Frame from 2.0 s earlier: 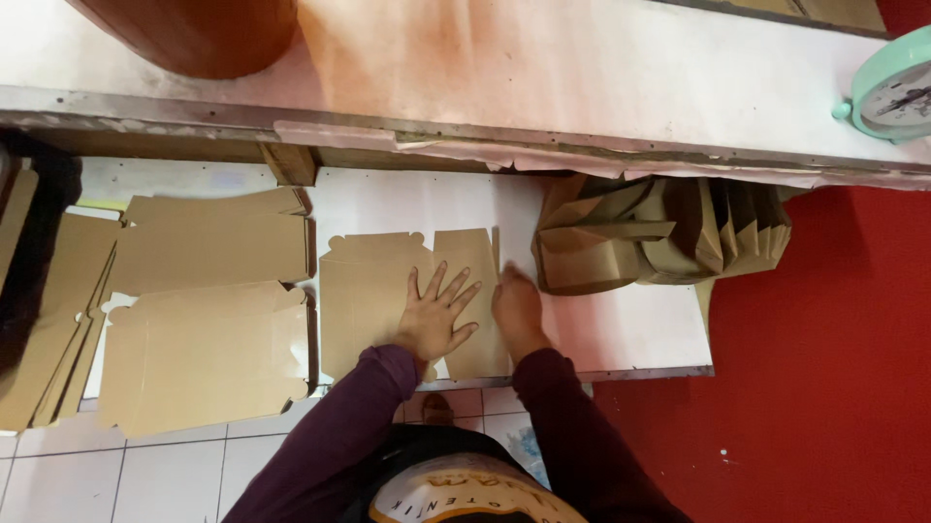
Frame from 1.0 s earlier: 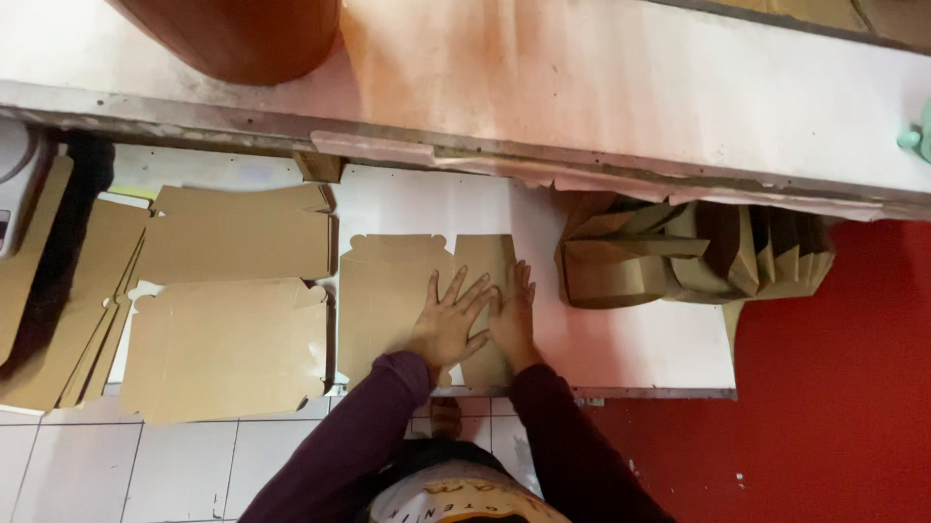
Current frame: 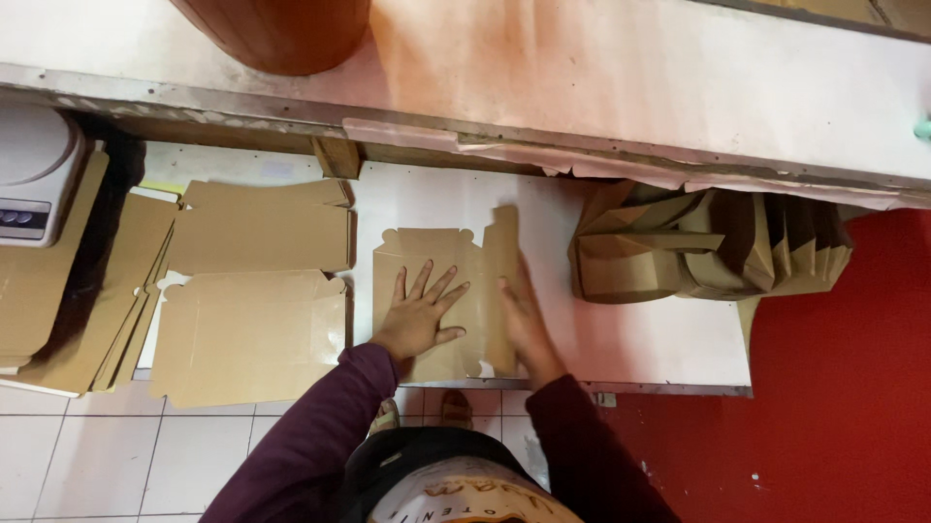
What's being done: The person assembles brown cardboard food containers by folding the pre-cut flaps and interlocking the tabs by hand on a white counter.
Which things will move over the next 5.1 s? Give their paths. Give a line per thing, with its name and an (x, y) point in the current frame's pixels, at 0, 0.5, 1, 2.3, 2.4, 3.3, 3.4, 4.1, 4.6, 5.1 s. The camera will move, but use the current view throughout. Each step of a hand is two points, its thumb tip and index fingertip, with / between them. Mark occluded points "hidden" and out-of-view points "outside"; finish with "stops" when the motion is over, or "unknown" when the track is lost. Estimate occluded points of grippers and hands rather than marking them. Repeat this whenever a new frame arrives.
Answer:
flat brown cardboard box blank: (451, 299) (432, 300) (431, 300) (476, 310) (476, 307) (437, 313) (438, 316) (437, 313) (440, 319) (442, 300)
left hand: (468, 341)/(468, 295) (425, 327)/(439, 300) (411, 278)/(404, 244) (469, 359)/(455, 299) (468, 359)/(456, 305) (369, 303)/(370, 314) (404, 283)/(408, 279) (475, 310)/(489, 281) (461, 310)/(463, 264) (366, 311)/(349, 288)
right hand: (492, 282)/(514, 247) (413, 308)/(455, 272) (418, 321)/(474, 270) (522, 287)/(530, 272) (480, 299)/(518, 260) (433, 326)/(466, 286) (436, 325)/(466, 286) (457, 347)/(484, 305) (489, 350)/(515, 301) (494, 384)/(482, 326)

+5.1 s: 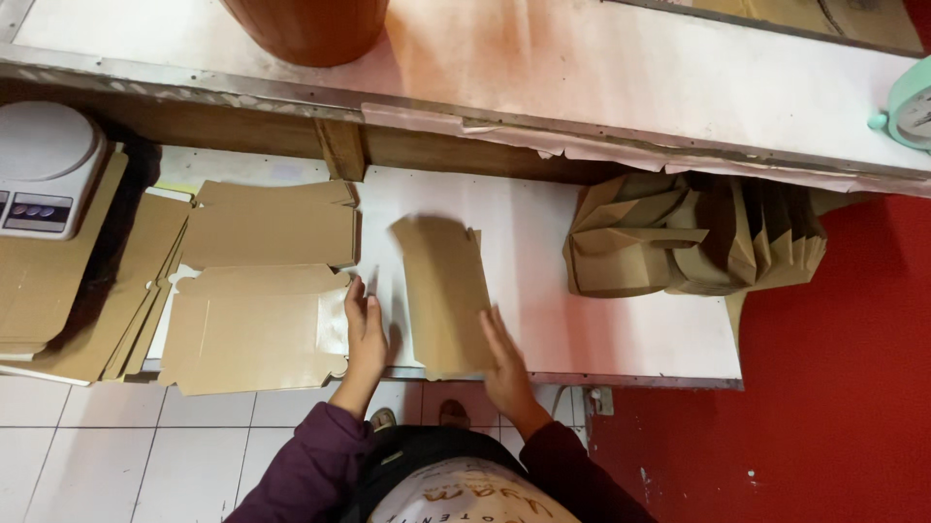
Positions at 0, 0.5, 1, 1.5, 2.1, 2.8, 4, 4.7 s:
flat brown cardboard box blank: (444, 295) (468, 290) (477, 294) (484, 291) (494, 293) (485, 290) stops
left hand: (371, 305)/(355, 284) (410, 300)/(393, 284) (411, 296)/(404, 277) (431, 283)/(401, 240) (457, 299)/(420, 261) (406, 297)/(404, 286) (409, 348)/(404, 328) (407, 350)/(397, 309)
right hand: (495, 377)/(483, 319) (521, 343)/(521, 335) (433, 316)/(439, 276) (431, 326)/(427, 282) (425, 322)/(420, 285) (411, 375)/(407, 331) (419, 337)/(416, 328) (413, 343)/(411, 325)

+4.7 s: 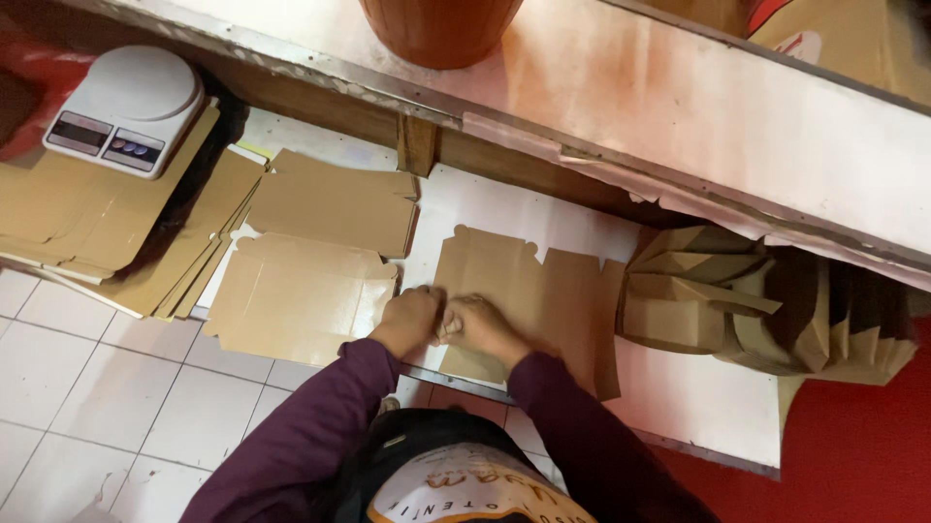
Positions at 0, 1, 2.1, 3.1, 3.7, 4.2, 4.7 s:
flat brown cardboard box blank: (529, 309) (510, 303) (514, 299) (505, 300) (507, 300) (507, 299) (500, 287)
left hand: (436, 354)/(435, 310) (450, 383)/(468, 340) (459, 338)/(493, 287) (462, 355)/(475, 328) (488, 356)/(515, 297) (491, 358)/(512, 327) (486, 342)/(491, 337)
right hand: (444, 348)/(446, 331) (478, 373)/(473, 354) (478, 345)/(487, 313) (493, 363)/(490, 361) (499, 362)/(522, 318) (502, 361)/(521, 324) (539, 386)/(538, 362)

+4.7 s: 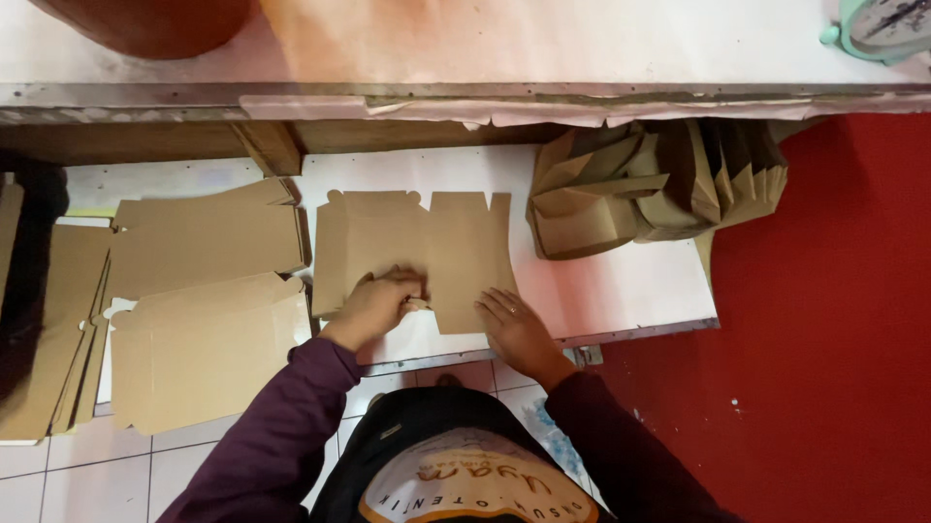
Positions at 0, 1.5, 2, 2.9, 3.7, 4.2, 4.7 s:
assembled brown cardboard food container: (582, 215) (582, 215) (582, 215) (582, 215) (582, 215) (567, 183) (560, 181)
left hand: (421, 317)/(425, 309) (458, 315)/(443, 267) (463, 312)/(471, 294) (462, 319)/(467, 308) (449, 287)/(465, 262) (448, 310)/(455, 253) (448, 309)/(455, 249)
right hand: (487, 336)/(477, 315) (479, 321)/(489, 282) (499, 343)/(500, 309) (501, 322)/(509, 304) (498, 254)/(523, 227) (502, 219)/(501, 214) (501, 233)/(502, 238)

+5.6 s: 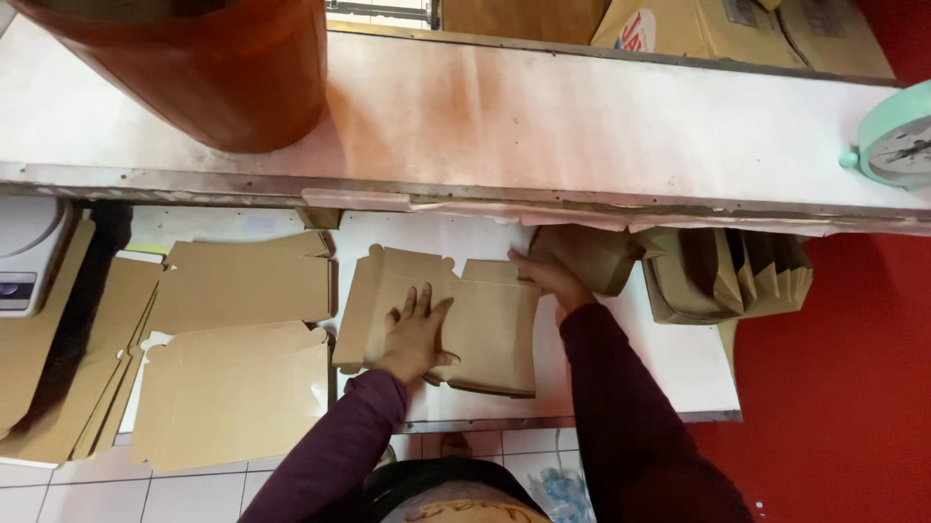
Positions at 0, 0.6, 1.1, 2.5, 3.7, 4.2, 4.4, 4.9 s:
flat brown cardboard box blank: (439, 320) (437, 319) (441, 322) (457, 341) (466, 353) (463, 353) (464, 353) (478, 355)
left hand: (459, 370)/(451, 309) (429, 366)/(439, 309) (436, 367)/(442, 309) (431, 389)/(433, 331) (417, 400)/(426, 341) (419, 398)/(414, 332) (418, 401)/(401, 325) (424, 404)/(394, 325)
right hand: (507, 256)/(523, 272) (470, 288)/(479, 272) (477, 311)/(475, 288) (450, 311)/(452, 294) (452, 272)/(470, 281) (430, 316)/(430, 295) (417, 318)/(415, 298) (433, 342)/(419, 322)

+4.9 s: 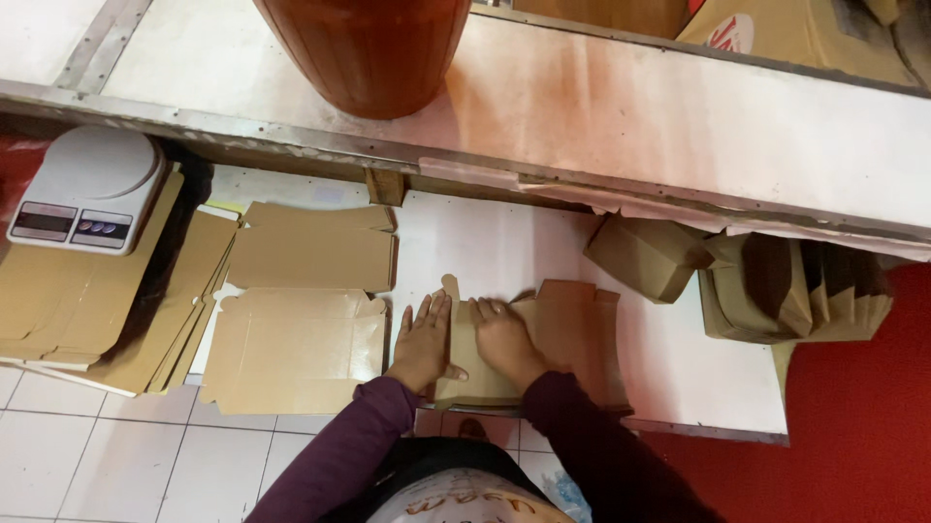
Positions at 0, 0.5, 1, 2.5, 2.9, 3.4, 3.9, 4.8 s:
left hand: (471, 388)/(449, 308) (462, 391)/(447, 309) (442, 312)/(447, 272) (427, 332)/(413, 291) (438, 338)/(436, 315) (451, 336)/(470, 327) (458, 348)/(455, 320) (467, 358)/(475, 331)
right hand: (482, 330)/(469, 310) (483, 339)/(474, 306) (465, 356)/(470, 316) (482, 321)/(478, 312) (477, 318)/(479, 312) (463, 330)/(473, 319) (479, 331)/(472, 333) (489, 325)/(507, 342)

